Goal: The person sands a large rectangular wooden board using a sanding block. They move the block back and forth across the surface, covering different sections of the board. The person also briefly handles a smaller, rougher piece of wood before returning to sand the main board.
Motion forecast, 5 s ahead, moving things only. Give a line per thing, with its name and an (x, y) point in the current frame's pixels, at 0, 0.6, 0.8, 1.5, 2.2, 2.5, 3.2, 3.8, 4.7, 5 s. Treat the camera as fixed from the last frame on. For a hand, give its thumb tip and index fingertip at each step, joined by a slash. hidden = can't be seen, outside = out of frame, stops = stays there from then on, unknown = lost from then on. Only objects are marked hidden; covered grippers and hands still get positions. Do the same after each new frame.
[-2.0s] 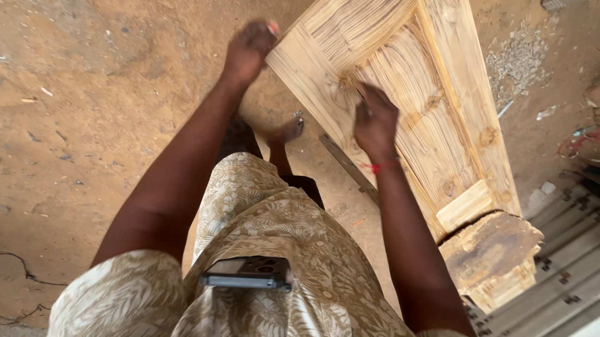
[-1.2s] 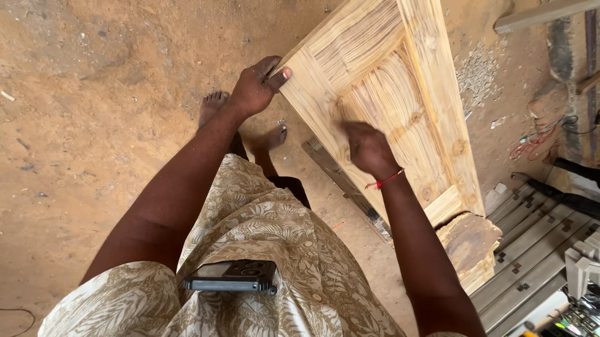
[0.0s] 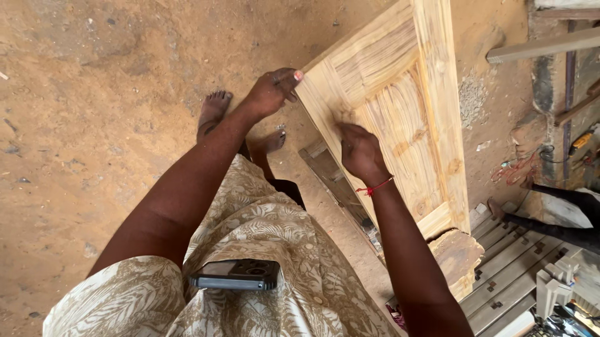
putty knife with tan filler on its blade: (343, 122) (323, 93) (328, 118) (345, 82) (337, 76) (344, 112) (365, 165) (387, 166) (420, 1) (407, 30)
left hand: (302, 72)/(299, 76) (306, 75)/(301, 78) (305, 75)/(300, 77) (313, 83)/(314, 82) (300, 82)/(298, 85) (299, 81)/(295, 81) (290, 72)/(283, 71) (282, 59)/(275, 62) (305, 82)/(294, 84) (303, 83)/(294, 85)
right hand: (348, 131)/(339, 120) (332, 111)/(322, 96) (337, 122)/(328, 109) (356, 93)/(346, 78) (350, 81)/(332, 66) (358, 117)/(342, 106) (361, 164)/(364, 153) (387, 166)/(388, 155) (417, 26)/outside (415, 48)/(403, 32)

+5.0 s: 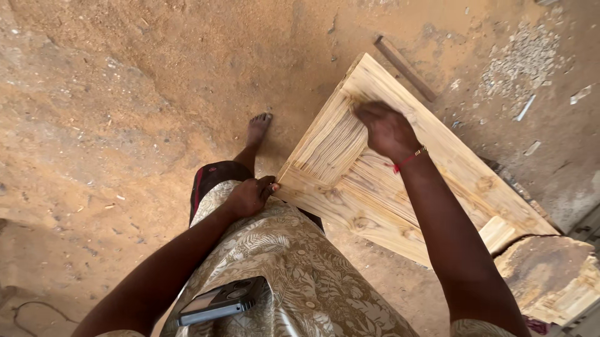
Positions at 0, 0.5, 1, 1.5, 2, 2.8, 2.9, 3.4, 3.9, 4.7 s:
putty knife with tan filler on its blade: (358, 109) (346, 112) (372, 129) (375, 118) (350, 96) (383, 123) (369, 131) (333, 105) (366, 134) (400, 153)
left hand: (276, 184)/(275, 181) (275, 188)/(274, 185) (273, 187)/(272, 185) (271, 188)/(270, 185) (269, 185)/(267, 182) (265, 184)/(263, 179) (266, 184)/(263, 179) (259, 180)/(255, 176) (260, 177)/(255, 174) (252, 176)/(250, 171)
right hand: (372, 122)/(355, 112) (358, 121)/(346, 106) (380, 133)/(366, 121) (374, 141)/(371, 121) (368, 113)/(351, 100) (373, 142)/(373, 122) (369, 145)/(368, 125) (329, 129)/(329, 114) (365, 150)/(366, 131) (391, 157)/(393, 143)

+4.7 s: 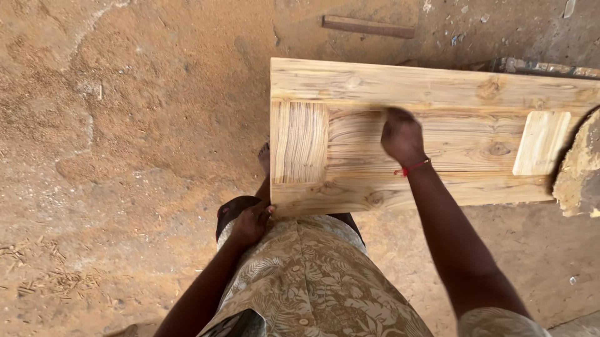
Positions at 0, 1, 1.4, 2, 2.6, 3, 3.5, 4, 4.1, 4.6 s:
putty knife with tan filler on its blade: (392, 114) (396, 183) (356, 191) (372, 202) (354, 179) (358, 183) (360, 187) (427, 179) (436, 176) (456, 188)
thin dark scraper blade: hidden hidden hidden hidden hidden hidden hidden (223, 189) (225, 183) (277, 162)
left hand: (272, 208)/(272, 204) (251, 184)/(248, 184) (241, 176)/(238, 174) (198, 176)/(196, 182) (209, 187)/(207, 186) (202, 181)/(199, 179) (201, 191)/(198, 190) (223, 191)/(223, 187) (227, 186)/(221, 184) (276, 166)/(269, 176)
right hand: (386, 122)/(380, 109) (389, 186)/(387, 174) (361, 199)/(357, 185) (368, 210)/(365, 196) (347, 193)/(352, 178) (356, 197)/(355, 183) (368, 198)/(365, 187) (426, 182)/(426, 171) (436, 180)/(437, 169) (457, 191)/(458, 182)

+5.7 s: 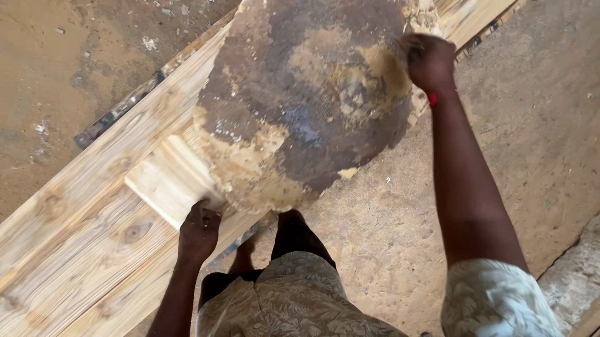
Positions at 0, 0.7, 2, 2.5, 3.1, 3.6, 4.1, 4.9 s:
putty knife with tan filler on its blade: (407, 45) (409, 57) (411, 77) (418, 83) (402, 26) (392, 42) (404, 39) (411, 76)
thin dark scraper blade: (211, 203) (240, 191) (267, 217) (279, 235) (283, 241) (280, 243) (284, 243) (286, 244)
left hand: (217, 214)/(208, 202) (235, 199)/(232, 195) (274, 214)/(268, 211) (284, 228)/(277, 226) (287, 236)/(281, 235) (284, 239)/(279, 237) (288, 238)/(282, 238) (289, 238)/(285, 239)
right hand: (412, 52)/(405, 41) (421, 48)/(420, 43) (419, 81)/(410, 72) (426, 83)/(419, 88) (404, 17)/(392, 20) (405, 33)/(384, 38) (422, 36)/(406, 28) (417, 70)/(406, 76)

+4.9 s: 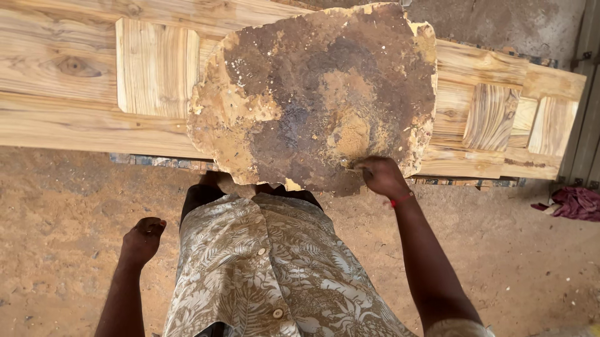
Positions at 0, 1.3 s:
putty knife with tan filler on its blade: (357, 167) (416, 105)
thin dark scraper blade: (155, 226) (179, 242)
left hand: (163, 222)/(158, 221) (186, 238)/(185, 240)
right hand: (364, 166)/(354, 164) (426, 95)/(441, 90)

